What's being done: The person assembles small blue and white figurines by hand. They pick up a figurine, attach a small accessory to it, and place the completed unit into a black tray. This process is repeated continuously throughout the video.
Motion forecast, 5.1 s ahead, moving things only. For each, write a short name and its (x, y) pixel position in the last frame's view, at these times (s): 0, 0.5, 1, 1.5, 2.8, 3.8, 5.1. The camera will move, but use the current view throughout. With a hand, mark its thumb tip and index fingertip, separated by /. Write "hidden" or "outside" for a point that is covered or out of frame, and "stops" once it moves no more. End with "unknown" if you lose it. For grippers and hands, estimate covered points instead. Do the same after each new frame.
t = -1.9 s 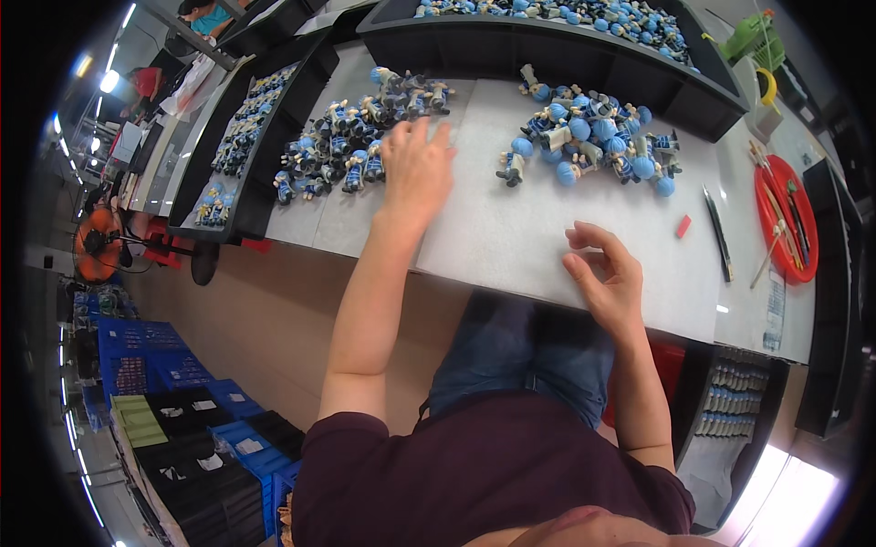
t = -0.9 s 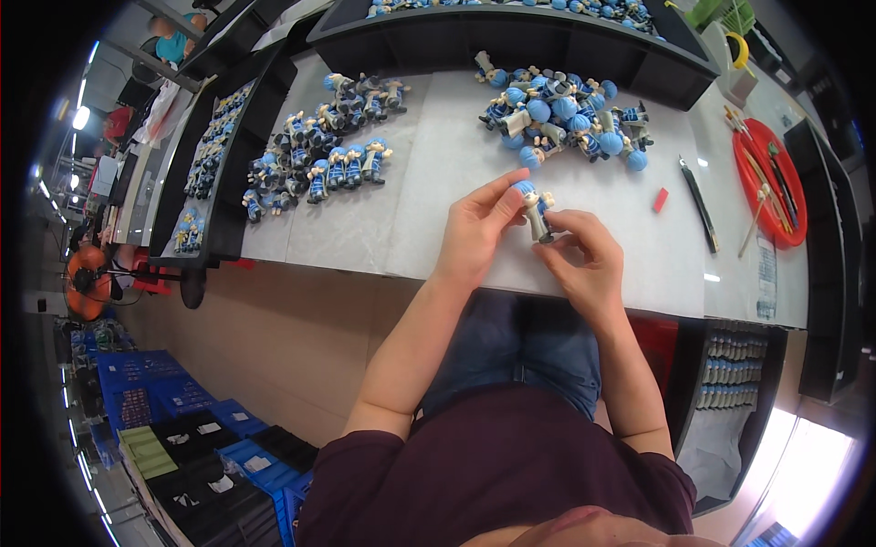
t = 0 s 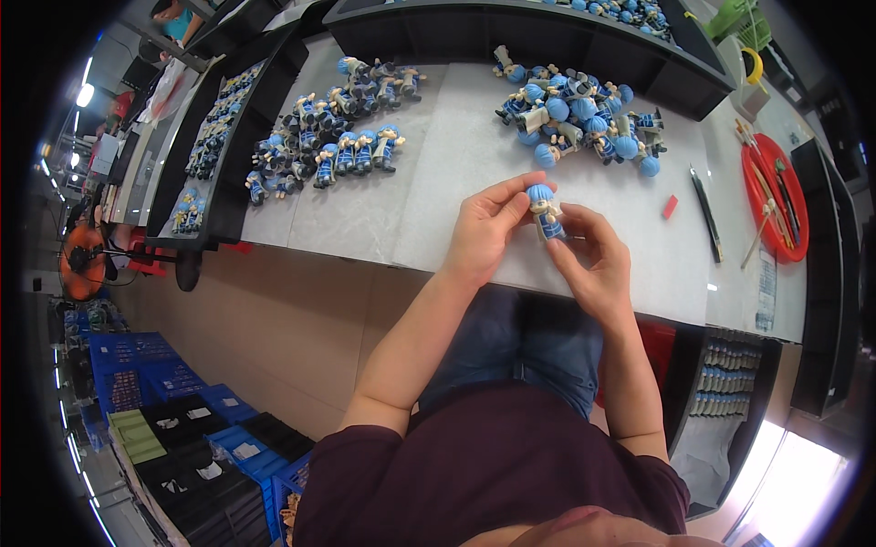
left hand: (526, 193)/(542, 175) (533, 199)/(542, 175) (554, 229)/(553, 182) (553, 229)/(552, 186) (548, 227)/(553, 179) (533, 192)/(544, 180) (531, 206)/(537, 174)

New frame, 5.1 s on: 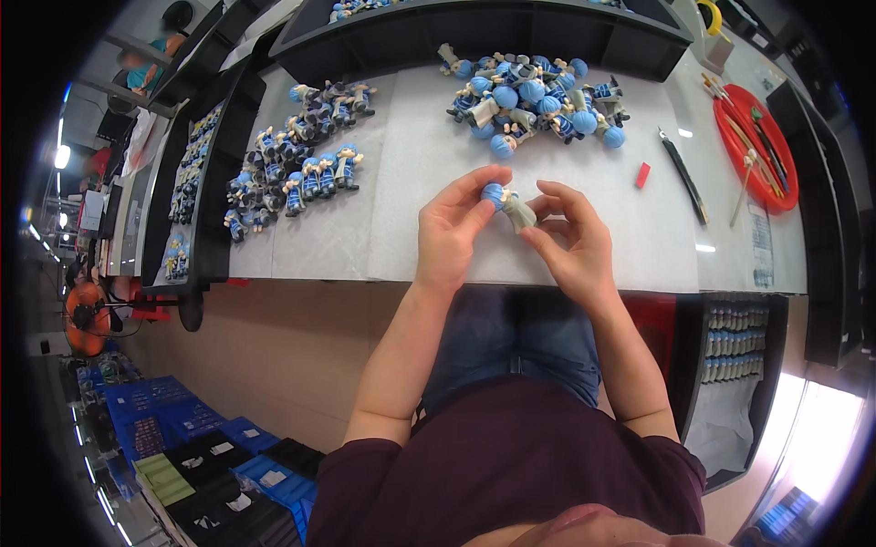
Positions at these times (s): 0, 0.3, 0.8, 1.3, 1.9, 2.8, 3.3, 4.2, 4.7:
blue-haired figurine: (508, 205) (508, 207) (577, 214) (716, 401) (692, 397) hidden hidden hidden hidden
blue-haired figurine: hidden hidden hidden hidden hidden (571, 100) (511, 167) (511, 199) (511, 201)
left hand: (493, 201)/(495, 167) (491, 200)/(490, 169) (471, 201)/(473, 167) (453, 190)/(459, 169) (464, 194)/(467, 172) (509, 209)/(516, 190) (481, 187)/(501, 167) (492, 185)/(498, 168) (491, 186)/(499, 171)
right hand: (528, 231)/(540, 185) (524, 234)/(538, 185) (590, 239)/(601, 209) (714, 406)/(724, 401) (691, 400)/(696, 398) (556, 97)/(547, 69) (522, 201)/(542, 163) (513, 235)/(530, 201) (512, 237)/(529, 200)

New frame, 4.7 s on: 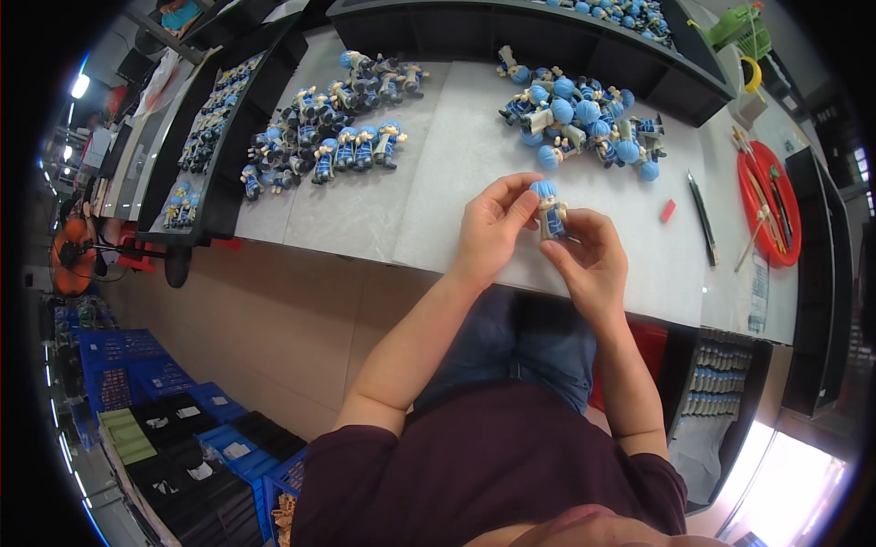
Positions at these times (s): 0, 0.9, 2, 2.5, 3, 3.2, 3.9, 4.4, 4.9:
left hand: (535, 193)/(543, 180) (521, 186)/(542, 178) (527, 187)/(540, 176) (534, 202)/(536, 175) (526, 198)/(531, 168) (525, 202)/(533, 170) (537, 213)/(543, 181) (540, 210)/(546, 182) (538, 205)/(543, 180)
right hand: (545, 245)/(567, 213) (572, 236)/(577, 213) (561, 243)/(575, 209) (557, 246)/(582, 211) (565, 237)/(575, 209) (551, 239)/(567, 210) stops

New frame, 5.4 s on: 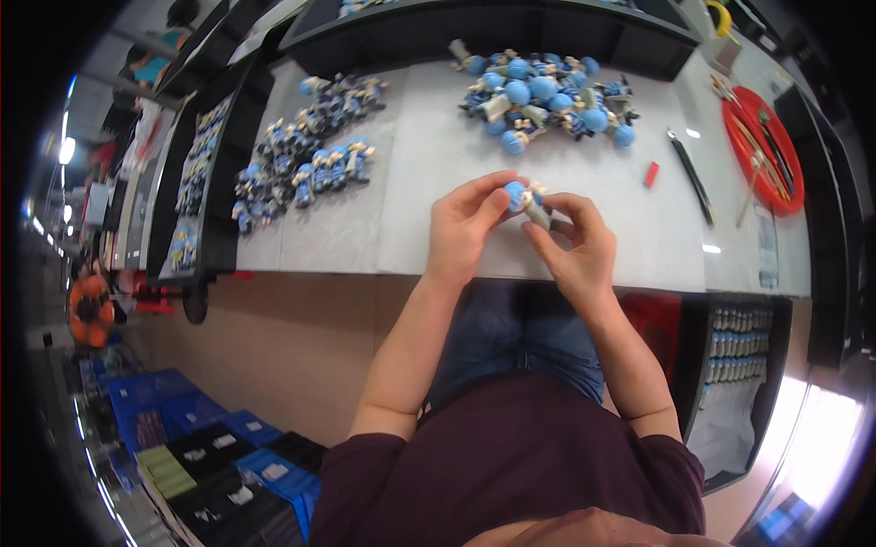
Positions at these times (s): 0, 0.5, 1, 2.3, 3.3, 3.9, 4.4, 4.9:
blue-haired figurine: (530, 204) (770, 345) (704, 396) hidden hidden hidden hidden hidden
blue-haired figurine: (594, 112) (594, 112) hidden (572, 201) (525, 202) stops
left hand: (496, 189)/(509, 173) (479, 188)/(488, 171) (472, 183)/(476, 166) (515, 196)/(530, 184) (498, 184)/(508, 166) (500, 190)/(507, 171) (499, 188)/(510, 169) (502, 187)/(515, 170)
right hand: (535, 223)/(548, 197) (763, 355)/(769, 354) (703, 397)/(708, 397) (585, 160)/(572, 160) (548, 216)/(540, 199) (528, 239)/(538, 195) (527, 241)/(541, 197) (530, 240)/(549, 194)

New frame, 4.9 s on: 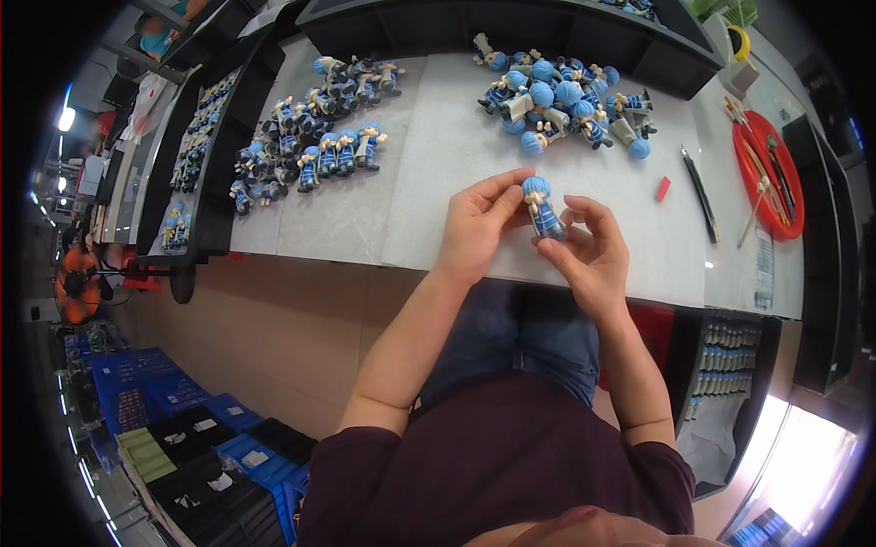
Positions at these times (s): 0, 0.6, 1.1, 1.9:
left hand: (519, 187)/(532, 172) (519, 186)/(531, 173) (524, 187)/(527, 179) (510, 175)/(512, 170)
right hand: (543, 244)/(565, 200) (545, 245)/(568, 199) (557, 234)/(582, 198) (592, 227)/(610, 193)

